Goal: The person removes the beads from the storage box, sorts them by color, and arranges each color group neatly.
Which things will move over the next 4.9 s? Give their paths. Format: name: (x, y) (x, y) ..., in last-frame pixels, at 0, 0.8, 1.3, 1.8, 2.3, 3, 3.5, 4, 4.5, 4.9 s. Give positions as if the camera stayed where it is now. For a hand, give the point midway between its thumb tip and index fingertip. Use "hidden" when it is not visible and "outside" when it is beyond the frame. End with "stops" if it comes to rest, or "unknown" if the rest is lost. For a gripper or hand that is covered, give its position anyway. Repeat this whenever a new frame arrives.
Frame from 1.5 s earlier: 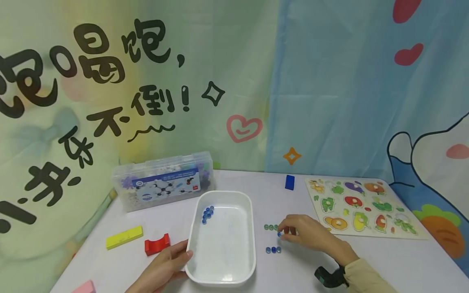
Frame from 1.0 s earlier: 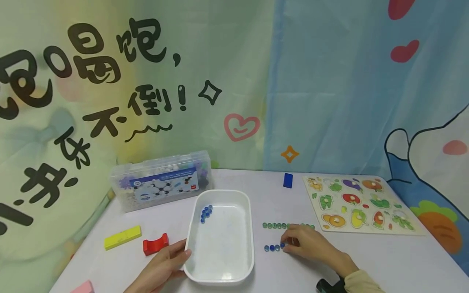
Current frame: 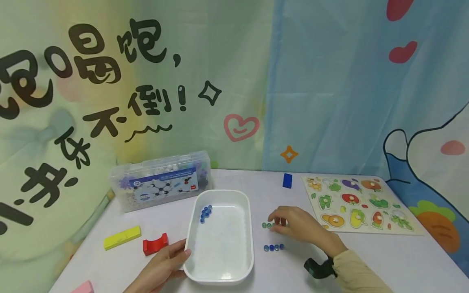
blue glass bead: hidden hidden (205, 218) (214, 212) (275, 221) (288, 245) stops
right hand: (273, 223) (209, 219) (211, 222) (221, 212) (278, 220) (290, 243) (290, 245) (274, 218) (218, 211) (211, 215)

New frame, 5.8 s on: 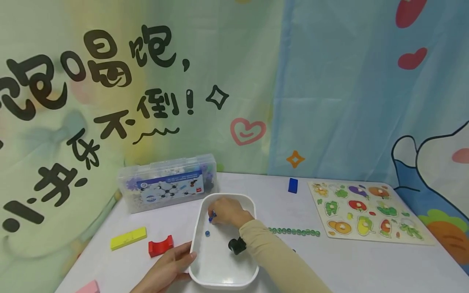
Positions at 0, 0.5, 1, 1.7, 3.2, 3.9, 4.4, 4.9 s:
blue glass bead: (213, 215) (228, 205) (293, 231) (300, 251) hidden (298, 251) stops
blue glass bead: hidden hidden hidden hidden hidden (210, 217) (219, 209) (290, 226)
right hand: (219, 218) (235, 206) (296, 230) (302, 249) (220, 215) (215, 219) (226, 210) (293, 225)

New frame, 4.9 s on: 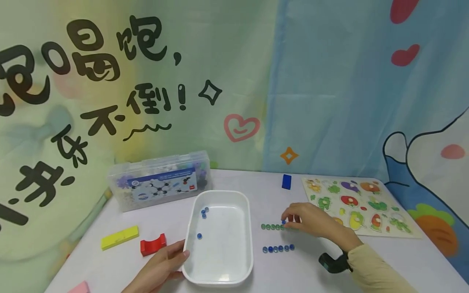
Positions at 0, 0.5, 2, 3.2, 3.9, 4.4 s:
blue glass bead: (284, 222) (297, 240) hidden hidden (296, 246) (296, 246)
blue glass bead: (199, 236) (199, 236) (199, 236) (210, 225) (296, 233) (300, 241)
right hand: (286, 222) (298, 240) (226, 218) (221, 223) (298, 231) (302, 240)

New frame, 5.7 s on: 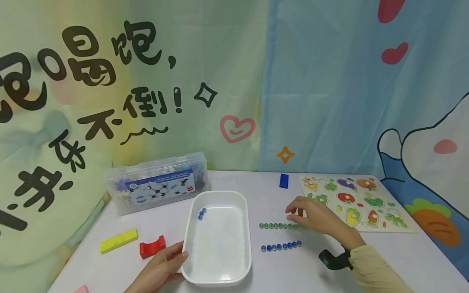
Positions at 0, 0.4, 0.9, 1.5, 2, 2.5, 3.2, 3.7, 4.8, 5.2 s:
blue glass bead: (200, 217) (200, 217) (200, 217) (202, 217) (248, 209) (301, 237) (304, 243) stops
right hand: (290, 214) (232, 206) (207, 217) (210, 217) (252, 210) (303, 236) (305, 244) (305, 244) (233, 206) (211, 210)

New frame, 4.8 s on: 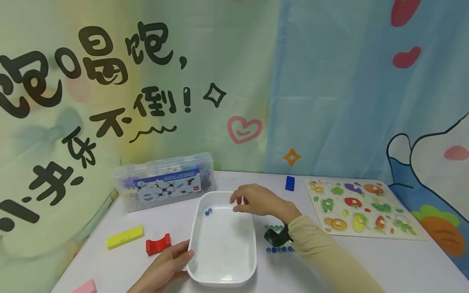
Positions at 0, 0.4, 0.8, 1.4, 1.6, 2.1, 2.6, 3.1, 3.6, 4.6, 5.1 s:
blue glass bead: (210, 210) (210, 210) (212, 211) (226, 205) (253, 207) (309, 238) (315, 245) stops
right hand: (239, 206) (217, 210) (219, 214) (232, 206) (257, 209) (311, 236) (317, 245) (316, 246) (311, 214) (214, 214) (215, 213)

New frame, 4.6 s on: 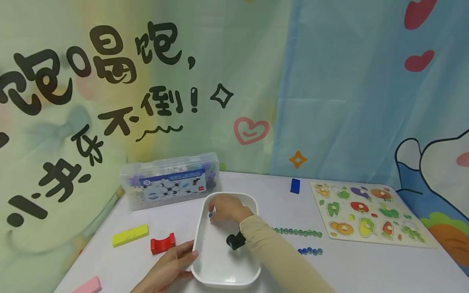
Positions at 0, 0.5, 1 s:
blue glass bead: (210, 215) (211, 215) (250, 207)
right hand: (218, 215) (220, 214) (257, 207)

